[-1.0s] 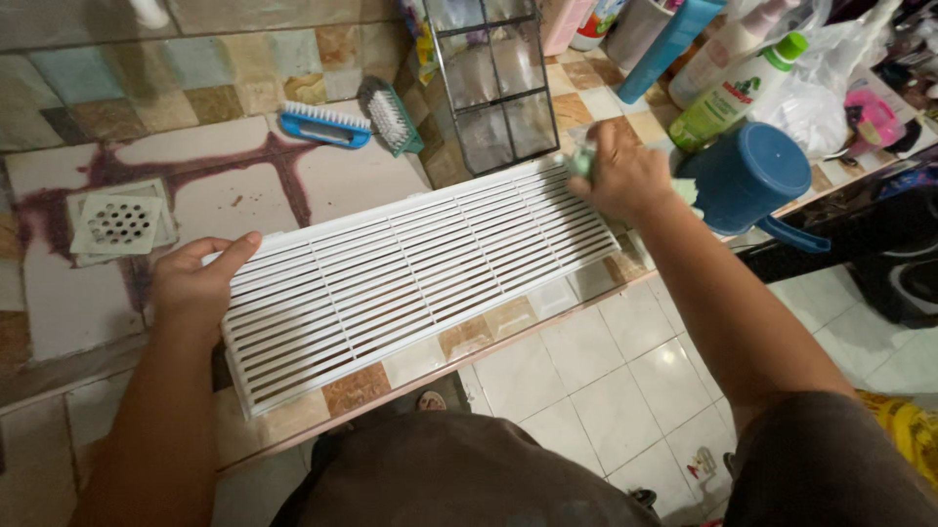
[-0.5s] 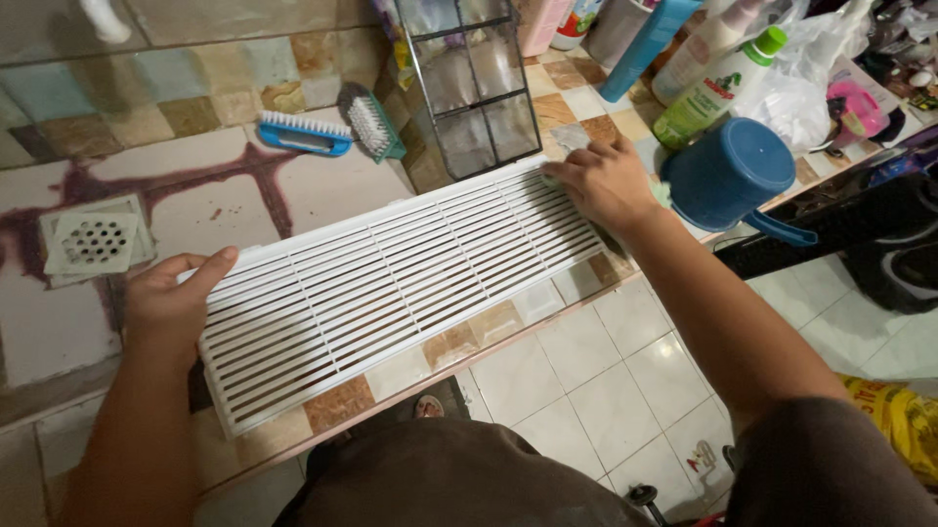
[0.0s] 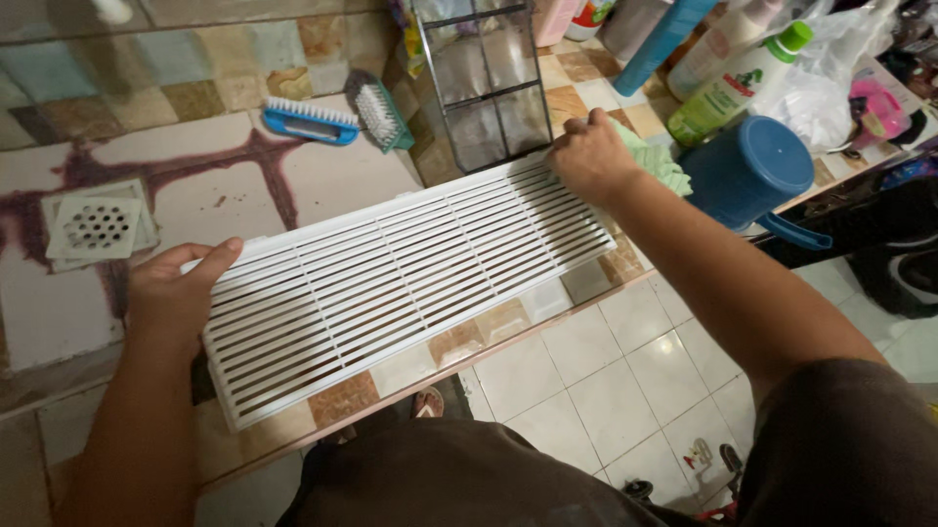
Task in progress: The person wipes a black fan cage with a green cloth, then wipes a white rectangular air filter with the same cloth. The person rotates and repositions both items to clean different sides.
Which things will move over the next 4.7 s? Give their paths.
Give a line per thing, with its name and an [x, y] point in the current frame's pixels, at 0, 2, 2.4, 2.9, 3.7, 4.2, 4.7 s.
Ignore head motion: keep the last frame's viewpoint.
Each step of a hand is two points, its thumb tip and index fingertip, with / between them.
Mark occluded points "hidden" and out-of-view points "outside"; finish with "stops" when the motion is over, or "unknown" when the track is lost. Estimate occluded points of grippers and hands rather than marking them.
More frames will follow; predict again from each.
white slatted air filter grille: [409, 285] [409, 269] [424, 264] [414, 262] [396, 288] [407, 286] [405, 278]
green cloth: [655, 164] [450, 240] [352, 272] [402, 251] [573, 236] [586, 227] [625, 220]
left hand: [234, 244]/[231, 258] [200, 231]/[231, 248] [135, 230]/[221, 247] [130, 226]/[223, 242] [218, 242]/[223, 253] stops
right hand: [569, 167]/[569, 168] [338, 233]/[331, 230] [249, 300]/[213, 273] [286, 269]/[240, 237] [517, 198]/[507, 163] [532, 187]/[519, 159] [587, 171]/[584, 146]

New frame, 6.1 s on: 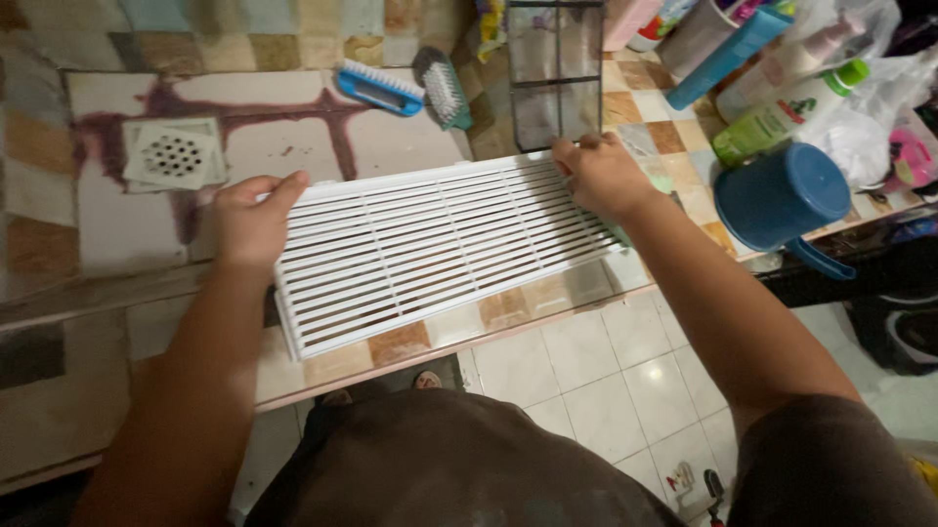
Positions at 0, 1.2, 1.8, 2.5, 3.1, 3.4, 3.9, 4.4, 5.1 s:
white slatted air filter grille: [454, 249] [455, 233] [443, 247] [460, 243] [471, 233] [466, 232] [465, 244] [459, 249] [462, 228]
green cloth: [621, 222] [485, 211] [676, 212] [667, 175] [489, 217] [405, 235] [689, 214] [673, 231] [465, 228]
left hand: [302, 178]/[301, 193] [272, 158]/[295, 178] [278, 174]/[284, 190] [305, 171]/[309, 188] [299, 169]/[308, 186] [294, 165]/[300, 187] [297, 172]/[305, 185] [289, 176]/[296, 189] [278, 167]/[289, 184]
right hand: [574, 184]/[566, 170] [443, 154]/[457, 121] [640, 173]/[628, 161] [595, 176]/[578, 167] [386, 231]/[376, 213] [296, 255]/[278, 230] [645, 163]/[653, 142] [626, 184]/[624, 173] [376, 248]/[367, 221]

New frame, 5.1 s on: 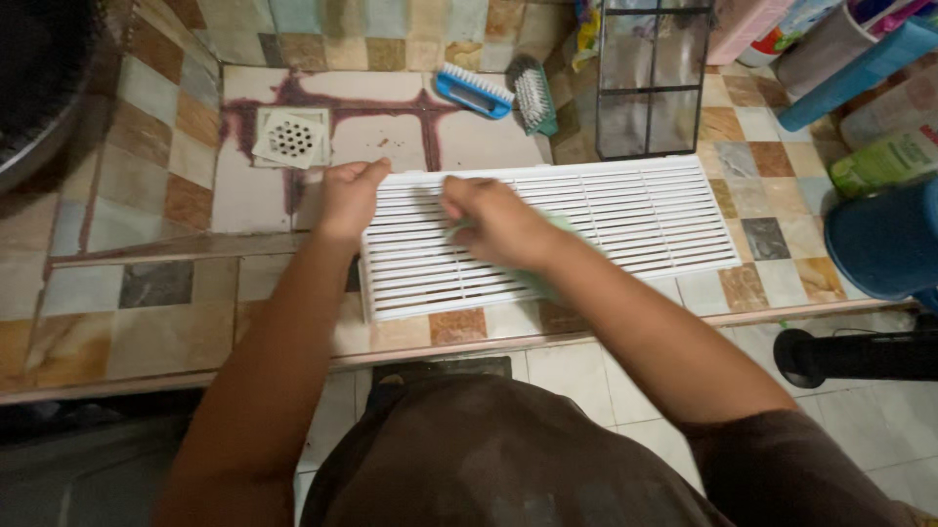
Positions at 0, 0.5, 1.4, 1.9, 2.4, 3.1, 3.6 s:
white slatted air filter grille: [545, 236] [540, 246] [542, 250] [556, 245] [553, 251] [537, 255] [539, 256]
green cloth: [551, 234] [628, 264] [726, 241] [573, 250] [570, 257] [791, 292] [804, 292]
left hand: [387, 163]/[393, 179] [395, 171]/[400, 186] [402, 170]/[404, 186] [405, 170]/[406, 194] [407, 172]/[406, 191] stops
right hand: [465, 244]/[461, 218] [566, 220]/[573, 192] [641, 229]/[646, 214] [462, 258]/[461, 242] [461, 264]/[460, 259] [755, 240]/[744, 215] [768, 240]/[743, 222]

